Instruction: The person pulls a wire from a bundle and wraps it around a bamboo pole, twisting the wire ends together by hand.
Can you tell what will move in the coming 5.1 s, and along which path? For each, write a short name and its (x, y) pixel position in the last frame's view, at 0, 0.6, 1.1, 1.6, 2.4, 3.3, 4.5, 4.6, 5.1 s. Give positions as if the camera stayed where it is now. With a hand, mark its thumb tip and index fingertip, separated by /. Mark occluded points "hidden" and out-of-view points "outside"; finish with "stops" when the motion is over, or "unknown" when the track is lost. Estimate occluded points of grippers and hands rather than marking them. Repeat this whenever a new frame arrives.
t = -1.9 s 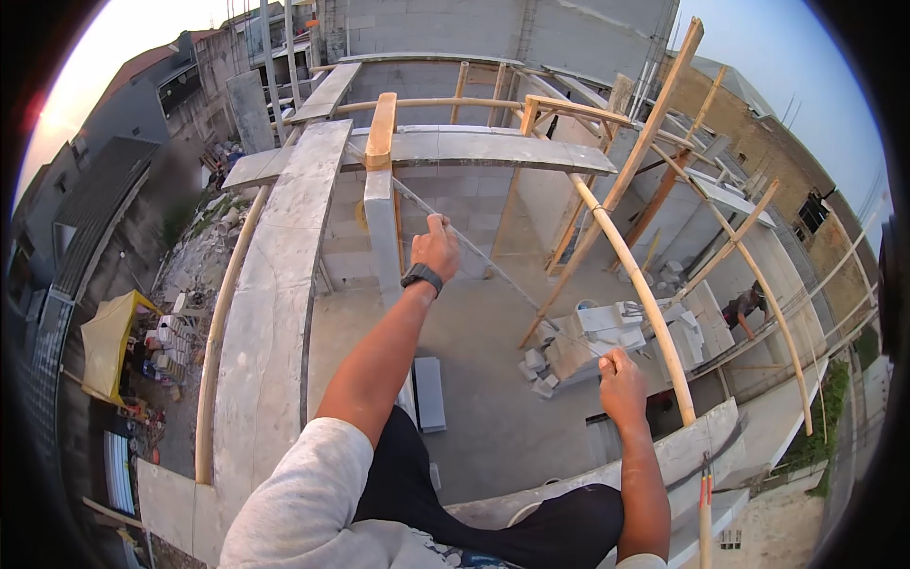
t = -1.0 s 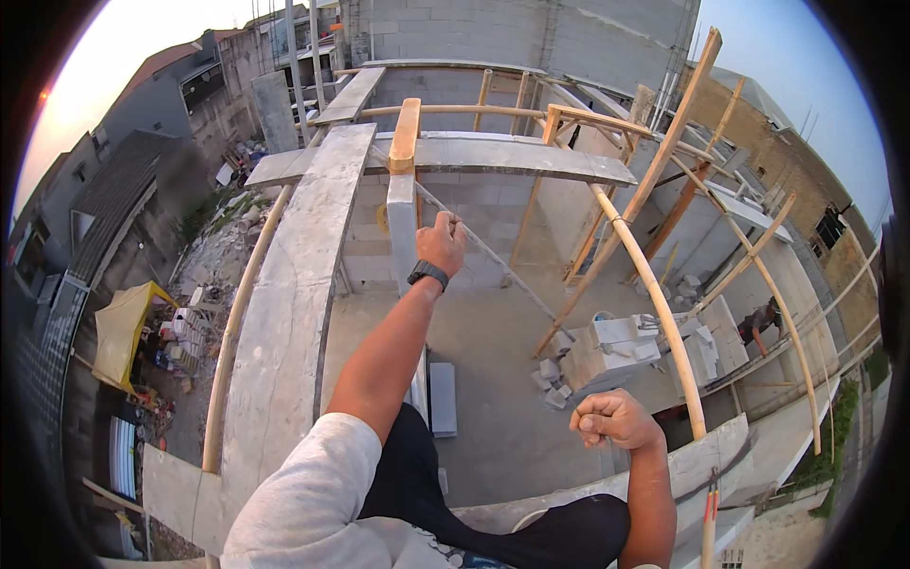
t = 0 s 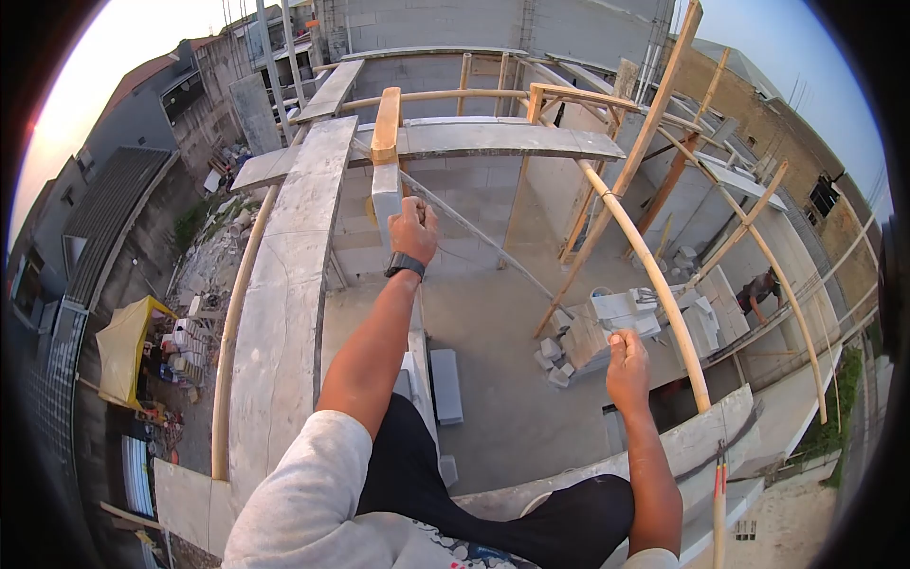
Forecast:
thin metal tie wire: (515, 287) (524, 285) (514, 300) (500, 316) (492, 335) (579, 302) (586, 282) (583, 289) (586, 300)
left hand: (430, 209)/(422, 207) (428, 221)/(419, 220) (415, 213)/(407, 214) (416, 223)/(409, 221) (413, 222)/(408, 217) (481, 198)/(481, 200) (465, 194)/(463, 197) (466, 190)/(464, 194) (457, 195)/(456, 194)
right hand: (616, 337)/(613, 340) (617, 337)/(606, 346) (625, 347)/(611, 364) (593, 389)/(588, 407) (570, 419)/(575, 427) (685, 377)/(671, 386) (714, 380)/(701, 392) (695, 388)/(688, 396) (693, 397)/(686, 404)

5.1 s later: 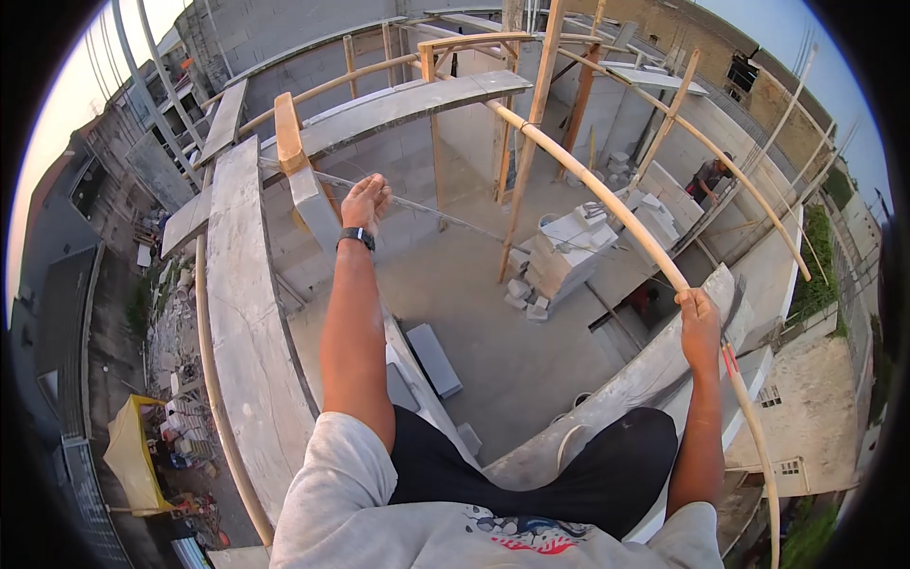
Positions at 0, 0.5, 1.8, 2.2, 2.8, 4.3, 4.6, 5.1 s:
thin metal tie wire: (540, 235) (575, 236) (582, 331) (577, 331) (586, 336) (590, 342) (637, 327) (617, 334)
left hand: (376, 176)/(375, 175) (400, 172)/(399, 172) (419, 203)/(417, 202) (424, 195)/(424, 196) (423, 194)/(423, 194) (446, 206)/(443, 213) (458, 227)/(451, 233) (442, 208)/(438, 215)
right hand: (679, 296)/(674, 305) (723, 290)/(709, 303) (706, 404)/(703, 415) (688, 397)/(688, 403) (688, 406)/(694, 415) (700, 412)/(704, 420) (751, 408)/(741, 411) (728, 422)/(726, 434)

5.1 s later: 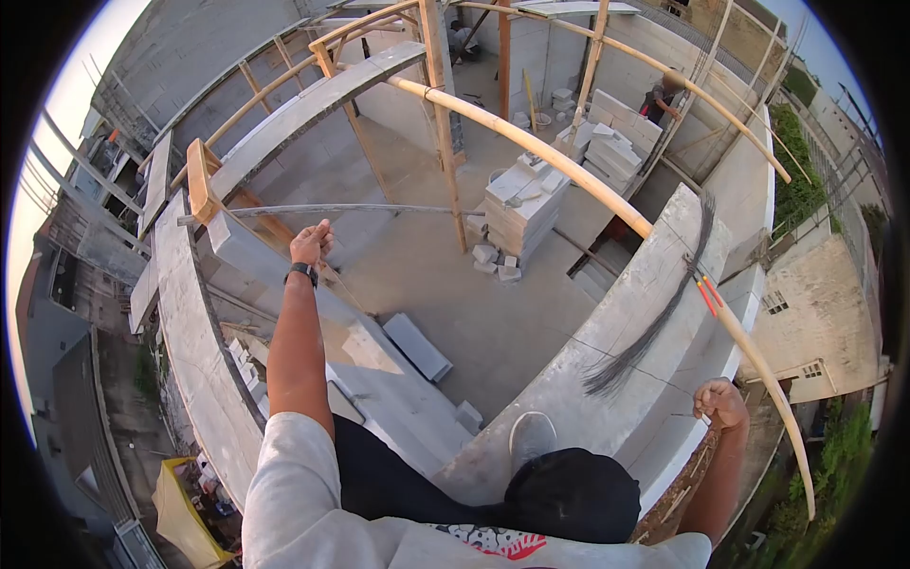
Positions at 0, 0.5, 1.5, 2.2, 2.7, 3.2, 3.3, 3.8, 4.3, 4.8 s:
thin metal tie wire: (529, 313) (521, 333) (526, 345) (489, 324) (465, 315) (418, 235) (416, 209) (404, 222) (428, 213) (425, 210)
left hand: (325, 219)/(324, 227) (328, 211)/(332, 217) (337, 211)/(336, 217) (292, 216)/(296, 218) (277, 202)/(282, 202) (295, 179)/(298, 180) (292, 183)/(296, 183) (276, 178)/(282, 179) (284, 174)/(291, 174) (285, 183)/(292, 180)
right hand: (704, 392)/(705, 404) (677, 410)/(682, 420) (676, 412)/(676, 424) (669, 400)/(676, 409) (647, 399)/(660, 395) (525, 293)/(534, 288) (512, 254)/(524, 248) (534, 261)/(545, 258) (558, 250)/(561, 253) (576, 243)/(566, 267)

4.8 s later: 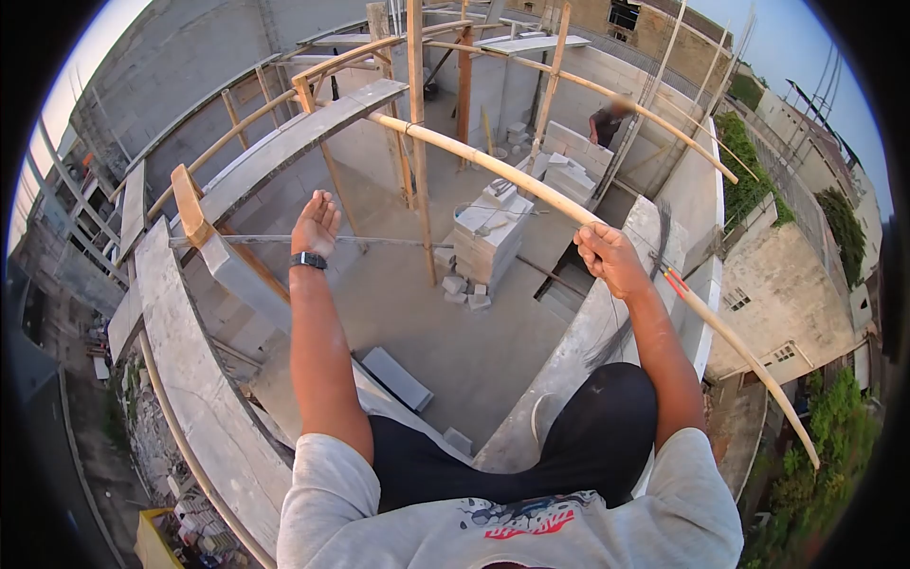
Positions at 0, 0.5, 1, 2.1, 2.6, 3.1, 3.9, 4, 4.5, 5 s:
thin metal tie wire: (462, 213) (446, 257) (446, 272) (441, 249) (436, 256) (427, 274) (427, 246) (432, 233) (500, 212) (478, 215)
left hand: (314, 194)/(320, 193) (315, 196)/(318, 198) (324, 197)/(326, 199) (296, 203)/(300, 207) (300, 202)/(301, 207) (298, 213)/(299, 217) (280, 196)/(285, 200) (296, 181)/(301, 187) (432, 155)/(443, 155) (385, 152)/(393, 151)
right hand: (585, 228)/(579, 248) (558, 314)/(558, 328) (546, 309)/(552, 318) (567, 256)/(563, 274) (549, 278)/(551, 290) (543, 309)/(543, 321) (558, 278)/(554, 284) (556, 275)/(552, 280) (558, 259)/(549, 262) (557, 260)/(548, 266)

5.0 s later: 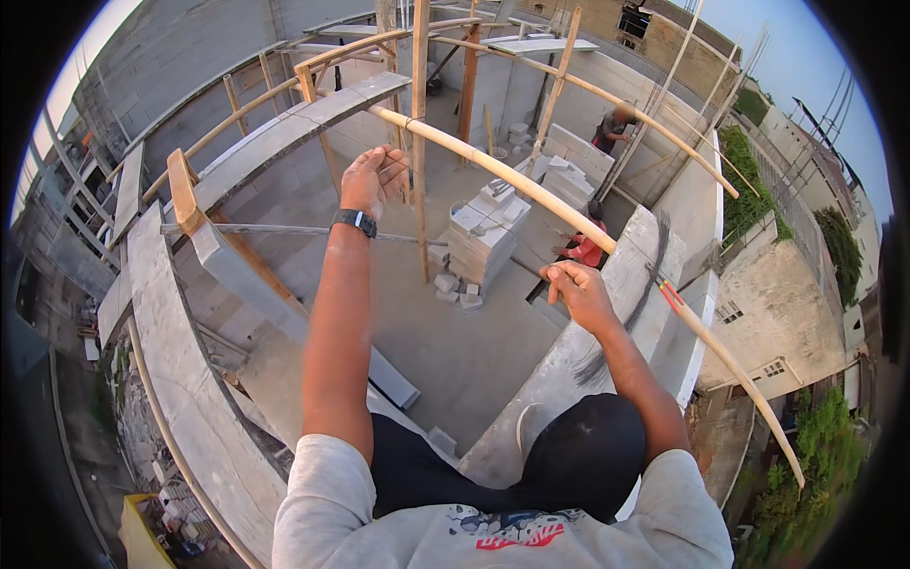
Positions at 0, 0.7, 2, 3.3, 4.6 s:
thin metal tie wire: (472, 219) (501, 214) (506, 221) stops
left hand: (380, 147)/(388, 147) (432, 154)/(444, 156) (471, 181)/(468, 185) (479, 174)/(482, 174) (471, 177)/(475, 178)

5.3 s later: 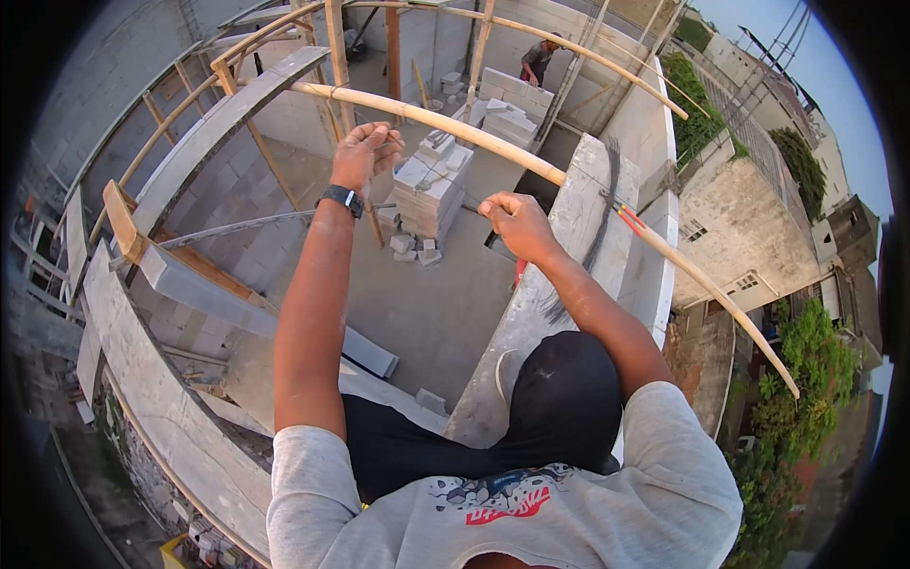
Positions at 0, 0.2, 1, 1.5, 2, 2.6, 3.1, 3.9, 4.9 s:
left hand: (384, 126)/(386, 126) (383, 123)/(385, 124) (405, 131)/(403, 125) (400, 134)/(399, 128) (394, 131)/(395, 127) (391, 132)/(391, 131) (411, 142)/(412, 139) (357, 131)/(357, 129) (362, 130)/(366, 129)

